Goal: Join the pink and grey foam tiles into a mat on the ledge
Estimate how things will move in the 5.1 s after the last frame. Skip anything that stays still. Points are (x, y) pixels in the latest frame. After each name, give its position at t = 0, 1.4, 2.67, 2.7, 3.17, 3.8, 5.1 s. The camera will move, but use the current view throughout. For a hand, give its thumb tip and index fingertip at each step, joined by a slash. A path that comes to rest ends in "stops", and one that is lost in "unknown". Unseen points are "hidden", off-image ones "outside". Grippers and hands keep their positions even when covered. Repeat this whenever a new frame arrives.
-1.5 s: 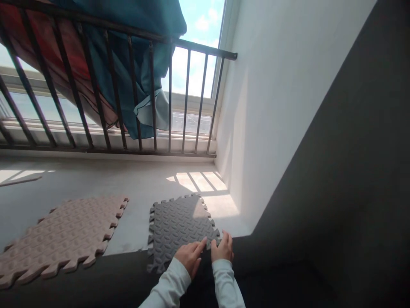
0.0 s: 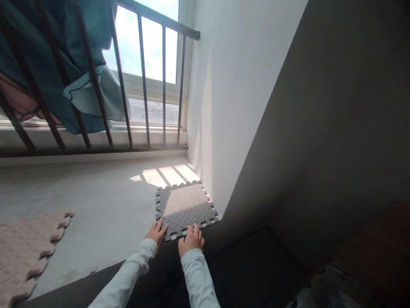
pink foam tile: (19, 252) (31, 253) (110, 231) (112, 230) (114, 229) (114, 230) (113, 214)
left hand: (159, 235)/(166, 226) (98, 240)/(100, 236) unknown
right hand: (185, 241)/(186, 229) (182, 241)/(183, 230) (183, 240)/(184, 230) (184, 240)/(184, 230) (181, 240)/(182, 230) (180, 242)/(181, 231) (160, 249)/(166, 232)

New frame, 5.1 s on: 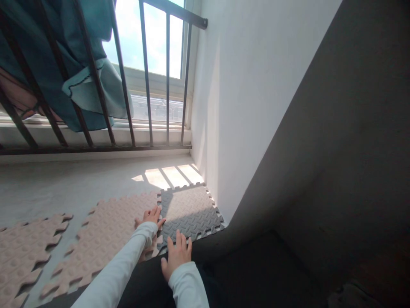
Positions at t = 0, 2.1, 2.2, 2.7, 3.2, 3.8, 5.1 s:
pink foam tile: (19, 258) outside outside (143, 213) (157, 202) (179, 175) (181, 173)
left hand: (164, 217)/(162, 208) (9, 296)/(21, 285) (37, 259)/(41, 250) (156, 232)/(151, 215) (132, 234)/(128, 223) (166, 192)/(161, 188) (182, 194)/(179, 187)
right hand: (162, 259)/(168, 238) (152, 262)/(158, 240) (152, 263)/(158, 240) (159, 257)/(165, 235) (166, 247)/(174, 228) (195, 220)/(200, 208) (192, 216)/(199, 205)

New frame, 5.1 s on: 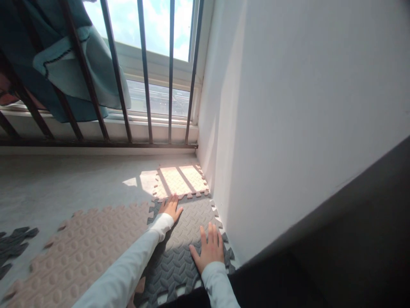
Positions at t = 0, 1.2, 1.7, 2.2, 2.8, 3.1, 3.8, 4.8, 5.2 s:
grey foam tile: (10, 246) (10, 246) (10, 246) (10, 246) outside outside (121, 185) stops
left hand: (181, 207)/(177, 197) (204, 203)/(199, 194) (201, 202)/(196, 192) unknown

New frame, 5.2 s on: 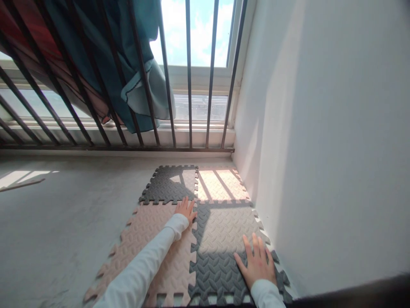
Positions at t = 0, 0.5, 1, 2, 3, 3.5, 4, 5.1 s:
left hand: (196, 212)/(193, 201) (197, 197)/(196, 190) (198, 196)/(197, 187) (198, 182)/(195, 175) (202, 178)/(199, 171) (201, 177)/(198, 172) (180, 207)/(181, 202) (158, 209)/(152, 200)
right hand: (235, 253)/(244, 237) (234, 253)/(244, 237) (235, 254)/(244, 238) (225, 215)/(233, 202) (225, 217)/(233, 204) unknown

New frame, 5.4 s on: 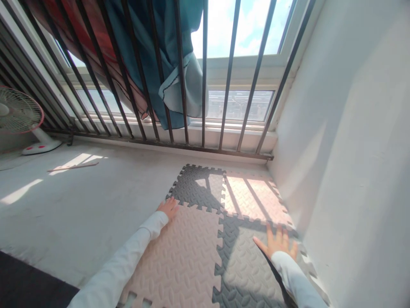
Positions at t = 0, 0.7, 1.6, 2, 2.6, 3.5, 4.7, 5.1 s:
grey foam tile: (258, 261) (258, 261) (258, 261) (266, 273) (268, 279) outside outside outside
pink foam tile: (179, 252) (179, 252) (179, 252) (176, 251) (172, 254) (170, 267) (166, 272) (166, 272)
pink foam tile: (254, 198) (254, 198) (254, 198) (252, 202) (255, 205) (257, 212) (255, 206) (255, 206)
grey foam tile: (199, 187) (199, 187) (199, 187) (194, 190) (193, 190) (192, 196) (194, 192) (194, 192)
left hand: (176, 208)/(176, 201) (224, 219)/(224, 207) (190, 295)/(192, 264) (196, 305)/(194, 264) outside/(195, 272) outside/(191, 289) (226, 241)/(226, 222) (205, 223)/(205, 209)
right hand: (257, 236)/(269, 224) (256, 238)/(269, 224) outside/(275, 306) outside outside outside outside/(226, 301) outside/(230, 295)

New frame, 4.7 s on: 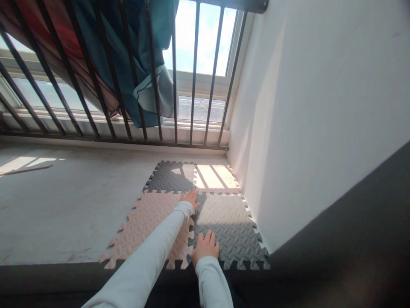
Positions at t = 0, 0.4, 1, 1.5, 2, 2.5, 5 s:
left hand: (198, 205)/(197, 195) (181, 198)/(181, 189) (167, 218)/(167, 204) (192, 240)/(193, 224) (190, 242)/(194, 226) (195, 214)/(195, 204) (193, 209)/(194, 196)
right hand: (197, 248)/(198, 238) (197, 251)/(201, 234) (195, 251)/(202, 231) (196, 249)/(204, 229) (209, 252)/(220, 231) (230, 246)/(242, 235) (221, 207)/(226, 196)

